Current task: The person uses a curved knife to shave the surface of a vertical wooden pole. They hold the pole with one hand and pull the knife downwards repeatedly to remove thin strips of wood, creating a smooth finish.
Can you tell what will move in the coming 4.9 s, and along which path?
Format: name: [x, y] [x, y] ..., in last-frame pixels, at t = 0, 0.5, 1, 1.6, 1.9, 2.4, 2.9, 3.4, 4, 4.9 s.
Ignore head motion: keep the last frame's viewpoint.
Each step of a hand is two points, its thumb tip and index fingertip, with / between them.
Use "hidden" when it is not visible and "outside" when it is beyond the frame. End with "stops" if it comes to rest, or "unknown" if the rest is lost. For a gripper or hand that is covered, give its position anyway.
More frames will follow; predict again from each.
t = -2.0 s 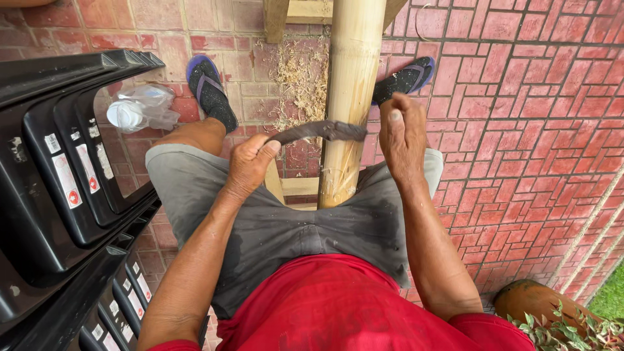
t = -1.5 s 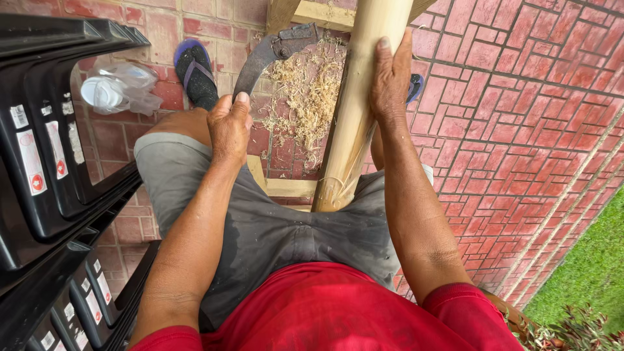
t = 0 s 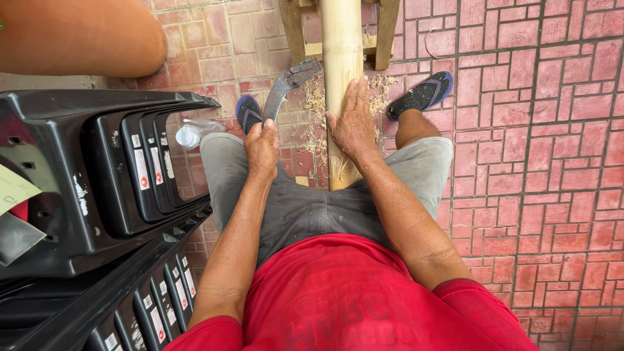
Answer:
curved dark metal knife: [279, 90] [314, 80] [339, 85] [341, 47] [340, 46] [343, 61] [347, 122] [343, 58] [344, 64] [344, 139]
pale bamboo pole: [343, 90] [330, 78] [332, 60] stops
left hand: [270, 119]/[276, 130] [296, 108]/[299, 118] [313, 97]/[308, 101] [318, 57]/[308, 67] [318, 53]/[308, 58] [320, 78]/[309, 83] [325, 135]/[313, 140] [321, 71]/[310, 75] [321, 80]/[310, 86] [324, 146]/[314, 149]
right hand: [329, 114]/[359, 80] [337, 118]/[357, 89] [345, 102]/[348, 74] [352, 46]/[357, 41] [353, 43]/[360, 35] [354, 62]/[363, 54] [357, 119]/[366, 111] [357, 57]/[366, 51] [358, 64]/[366, 56] [356, 138]/[364, 127]

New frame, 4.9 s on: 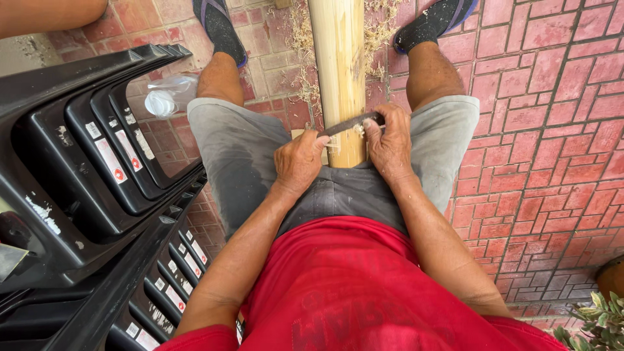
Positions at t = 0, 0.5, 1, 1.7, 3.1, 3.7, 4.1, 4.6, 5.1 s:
curved dark metal knife: [353, 122] outside [354, 29] [357, 104] outside [355, 83] [362, 153] [350, 75] [357, 40]
left hand: [329, 133]/[317, 136] [324, 11]/[307, 20] [328, 33]/[313, 41] [330, 119]/[318, 120] [324, 3]/[307, 10] [330, 105]/[315, 108] [335, 154]/[324, 158] [320, 86]/[308, 93] [326, 64]/[318, 75]
right hand: [368, 118]/[378, 103] outside [372, 11]/outside [372, 98]/[384, 86] outside [372, 85]/[387, 72] [374, 140]/[383, 129] [370, 62]/[382, 49] [378, 46]/[390, 28]

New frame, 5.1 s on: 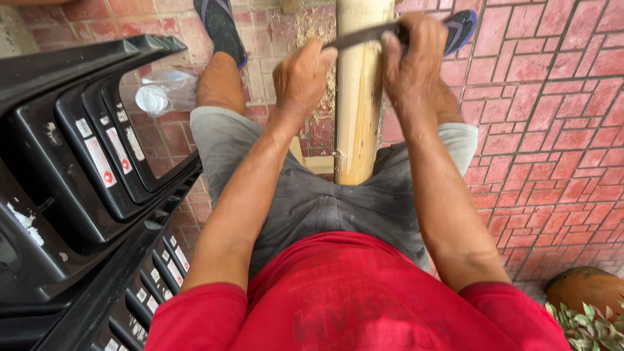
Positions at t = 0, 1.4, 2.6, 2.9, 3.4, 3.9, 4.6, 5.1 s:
curved dark metal knife: [367, 34] [362, 45] [360, 79] [354, 126] [363, 48] [369, 23] [359, 141] [357, 80]
left hand: [333, 55]/[323, 66] [332, 46]/[320, 58] [331, 97]/[315, 101] [326, 140]/[313, 141] [331, 70]/[318, 76] [337, 36]/[321, 41] [330, 151]/[318, 152] [331, 75]/[318, 82]
right hand: [387, 41]/[401, 25] [383, 30]/[398, 20] [376, 86]/[391, 74] [370, 130]/[384, 120] [384, 50]/[399, 38] [388, 17]/outside [373, 141]/[387, 131] [376, 64]/[394, 52]

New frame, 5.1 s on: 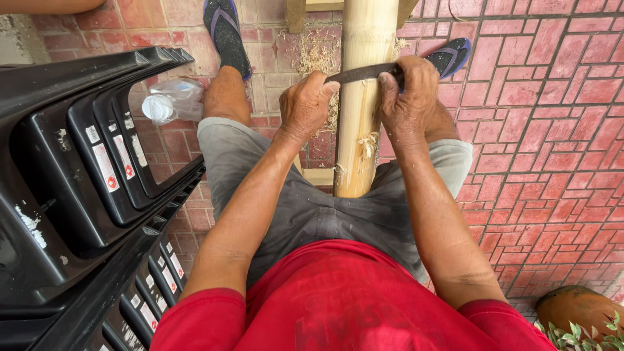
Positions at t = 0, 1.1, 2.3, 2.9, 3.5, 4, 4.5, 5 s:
curved dark metal knife: [365, 72] [370, 43] [371, 49] [373, 37] [373, 33] [370, 49] [370, 30] [364, 124]
left hand: [340, 66]/[326, 73] [345, 40]/[334, 50] [341, 61]/[327, 70] [339, 68]/[328, 79] [340, 52]/[328, 62] [338, 46]/[330, 58] [340, 50]/[327, 57] [335, 134]/[326, 133]
right hand: [384, 56]/[402, 45] [392, 22]/[406, 10] [391, 44]/[408, 32] [395, 57]/[408, 44] [388, 38]/[406, 22] [389, 32]/[405, 18] [389, 36]/[405, 23] [381, 126]/[394, 117]

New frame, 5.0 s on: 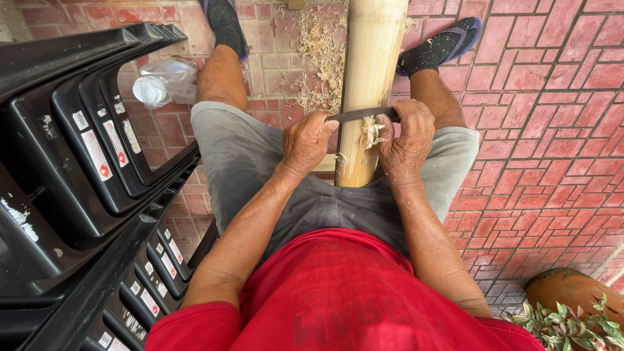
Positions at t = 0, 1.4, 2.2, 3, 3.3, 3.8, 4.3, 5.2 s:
curved dark metal knife: [364, 113] [376, 15] [368, 100] [365, 113] [356, 151] [357, 146] [362, 142] [273, 66]
pale bamboo pole: [368, 86] [368, 86] [368, 86] [368, 86] [368, 86] [368, 86] [368, 86] [365, 69]
left hand: [335, 123]/[325, 123] [342, 34]/[330, 46] [338, 110]/[323, 113] [336, 121]/[324, 126] [330, 152]/[320, 154] [328, 157]/[318, 159] [332, 149]/[321, 150] [271, 107]/[277, 119]
right hand: [381, 115]/[395, 105] [396, 22]/[413, 7] [385, 100]/[399, 88] [381, 113]/[391, 107] [371, 151]/[382, 140] [366, 169]/[383, 145] [349, 186]/[357, 186] outside

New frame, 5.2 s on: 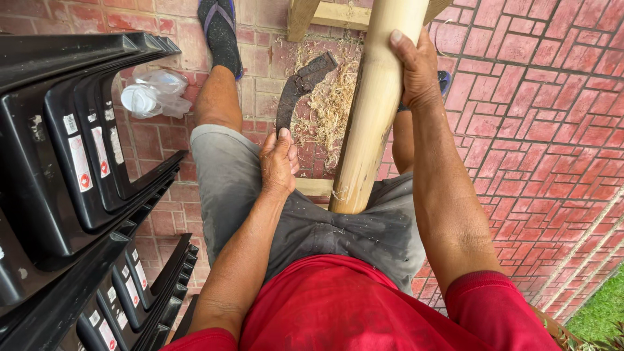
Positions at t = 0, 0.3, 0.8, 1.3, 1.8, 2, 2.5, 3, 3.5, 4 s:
curved dark metal knife: [291, 91] [292, 90] [290, 90] [282, 92] [307, 98] [314, 101] [353, 153] [374, 49] [358, 144] [371, 98]
pale bamboo pole: [375, 103] [378, 108] [369, 103] [367, 98] [350, 95] [347, 94] [363, 119] stops
left hand: [284, 129]/[287, 141] [286, 130]/[291, 142] [283, 130]/[285, 143] [274, 136]/[276, 150] [286, 140]/[286, 154] [293, 140]/[290, 154] [328, 159]/[318, 159] [349, 58]/[336, 62] [336, 139]/[322, 145] [344, 102]/[332, 107]
right hand: [393, 34]/[401, 18] [390, 64]/[409, 35] [357, 63]/[409, 45] [371, 82]/[407, 69] [321, 170]/[367, 133] [331, 179]/[356, 143] [372, 152]/[378, 140] [401, 54]/[409, 35] [375, 143]/[383, 132] [391, 107]/[398, 96]

